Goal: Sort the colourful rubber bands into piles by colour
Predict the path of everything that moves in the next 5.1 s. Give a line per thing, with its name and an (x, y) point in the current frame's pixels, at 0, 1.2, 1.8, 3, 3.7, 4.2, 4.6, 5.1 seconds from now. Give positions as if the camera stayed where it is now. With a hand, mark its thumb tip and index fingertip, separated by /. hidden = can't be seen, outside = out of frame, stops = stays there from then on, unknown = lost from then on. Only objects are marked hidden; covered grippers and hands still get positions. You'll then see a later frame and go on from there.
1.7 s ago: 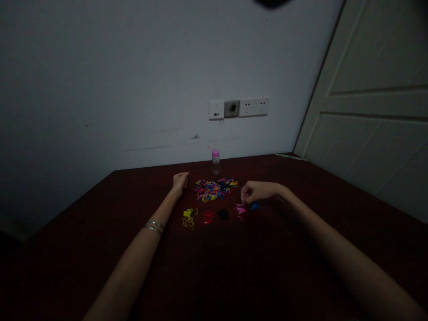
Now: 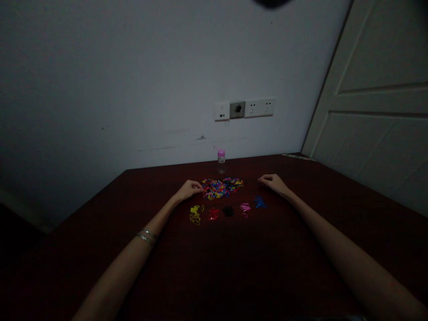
yellow rubber band: (203, 190) (195, 206) hidden hidden hidden hidden hidden hidden
yellow rubber band: hidden hidden hidden hidden hidden hidden (242, 182) (243, 172)
left hand: (205, 191)/(203, 192) (196, 207)/(195, 206) (192, 182)/(190, 185) (191, 177)/(192, 181) stops
right hand: (259, 180)/(259, 184) (260, 181)/(259, 184) (260, 181)/(259, 183) (246, 185)/(244, 183) (245, 185)/(243, 184) (244, 184)/(243, 184) (245, 184)/(243, 184) (245, 174)/(244, 174)

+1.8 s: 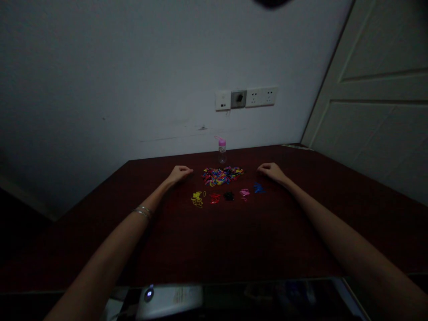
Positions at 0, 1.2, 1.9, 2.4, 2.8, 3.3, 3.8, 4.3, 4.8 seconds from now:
yellow rubber band: hidden hidden hidden hidden (242, 170) (243, 160) (236, 154) (232, 160) (227, 161)
left hand: (193, 170)/(192, 173) (192, 166)/(193, 170) (192, 166)/(193, 171) (191, 166)/(193, 171) (191, 166)/(193, 171) (192, 167)/(193, 172) (199, 150)/(200, 155) (235, 159)/(232, 161) (227, 162)/(225, 163)
right hand: (259, 169)/(258, 172) (246, 173)/(243, 172) (244, 173)/(242, 172) (244, 172)/(243, 173) (244, 172)/(243, 172) (245, 162)/(244, 163) (239, 156)/(236, 157) (234, 163)/(232, 163) (235, 164)/(233, 163)

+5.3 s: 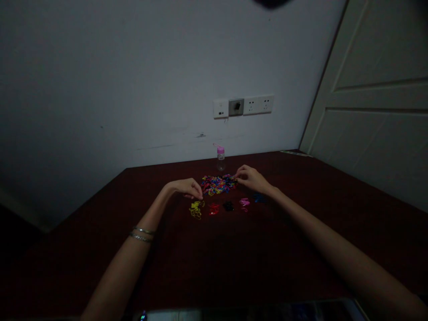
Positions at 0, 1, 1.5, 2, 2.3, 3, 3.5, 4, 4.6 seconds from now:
yellow rubber band: hidden hidden hidden (219, 179) (218, 178) (198, 200) hidden hidden hidden
left hand: (201, 199)/(200, 199) (199, 175)/(199, 179) (199, 175)/(199, 180) (198, 175)/(199, 180) (198, 175)/(199, 180) (199, 175)/(199, 180) (199, 181)/(200, 181) (199, 185)/(199, 183) (200, 186)/(200, 186)
right hand: (237, 180)/(235, 180) (219, 190)/(215, 189) (218, 190)/(218, 190) (221, 177)/(221, 178) (220, 176)/(220, 177) (202, 202)/(198, 199) (240, 169)/(236, 168) (264, 172)/(261, 170) (262, 174)/(259, 172)

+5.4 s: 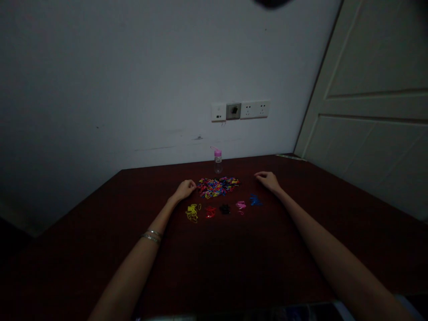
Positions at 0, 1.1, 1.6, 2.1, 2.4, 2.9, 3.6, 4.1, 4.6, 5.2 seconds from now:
red rubber band: (197, 187) (207, 193) (213, 201) hidden hidden hidden hidden hidden hidden hidden
pink rubber band: hidden hidden hidden hidden hidden hidden (232, 187) (231, 181) (234, 170) (242, 200)
left hand: (195, 188)/(196, 189) (205, 191)/(208, 193) (211, 199)/(211, 201) (193, 177)/(194, 183) stops
right hand: (258, 177)/(254, 176) (257, 177)/(254, 176) (257, 178)/(254, 176) (255, 177)/(253, 176) (246, 180)/(245, 181) (236, 192)/(233, 192) (234, 190)/(234, 192) (233, 181)/(234, 183) (236, 171)/(238, 174) (246, 201)/(244, 202)

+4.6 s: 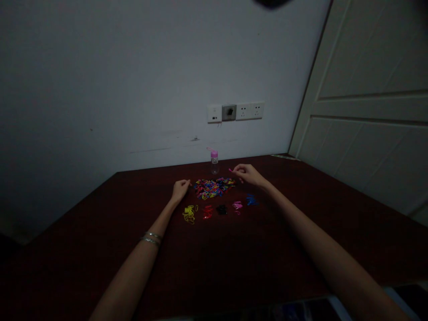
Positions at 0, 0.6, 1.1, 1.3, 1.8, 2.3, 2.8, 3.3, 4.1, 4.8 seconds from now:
pink rubber band: (231, 170) (239, 200) hidden hidden hidden hidden hidden hidden hidden hidden
blue rubber band: hidden hidden hidden hidden hidden hidden (196, 182) (225, 181) (250, 199) hidden
left hand: (190, 180)/(192, 186) (191, 181)/(192, 187) (192, 181)/(192, 187) (192, 182)/(193, 186) (193, 187)/(194, 187) (192, 187)/(194, 188) (193, 181)/(195, 181) (223, 180)/(224, 180) (246, 200)/(249, 202) (193, 176)/(193, 178)
right hand: (232, 172)/(234, 174) (242, 201)/(240, 202) (241, 189)/(241, 190) (250, 180)/(249, 182) (257, 181)/(255, 182) (256, 181)/(255, 182) (256, 181)/(255, 182) (256, 181)/(255, 182) (255, 181)/(254, 183) (252, 184)/(251, 185)

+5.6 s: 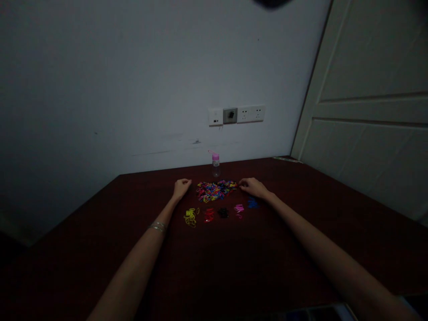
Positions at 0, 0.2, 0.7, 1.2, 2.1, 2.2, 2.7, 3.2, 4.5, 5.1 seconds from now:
black rubber band: hidden hidden (239, 185) (239, 185) (226, 187) (225, 193) (225, 206) hidden hidden hidden
red rubber band: hidden hidden hidden hidden hidden hidden hidden hidden (198, 188) (200, 174)
left hand: (192, 181)/(192, 183) (192, 181)/(192, 183) (191, 181)/(191, 183) (187, 179)/(188, 181) (188, 179)/(189, 181) (189, 179)/(189, 182) (189, 179)/(189, 181) (190, 181)/(190, 182) (197, 190)/(197, 191) (200, 175)/(198, 177)
right hand: (242, 187)/(239, 186) (242, 187)/(240, 187) (242, 187)/(241, 187) (242, 185)/(240, 185) (230, 189)/(228, 191) (230, 196)/(227, 198) (229, 205)/(227, 205) (252, 180)/(252, 182) stops

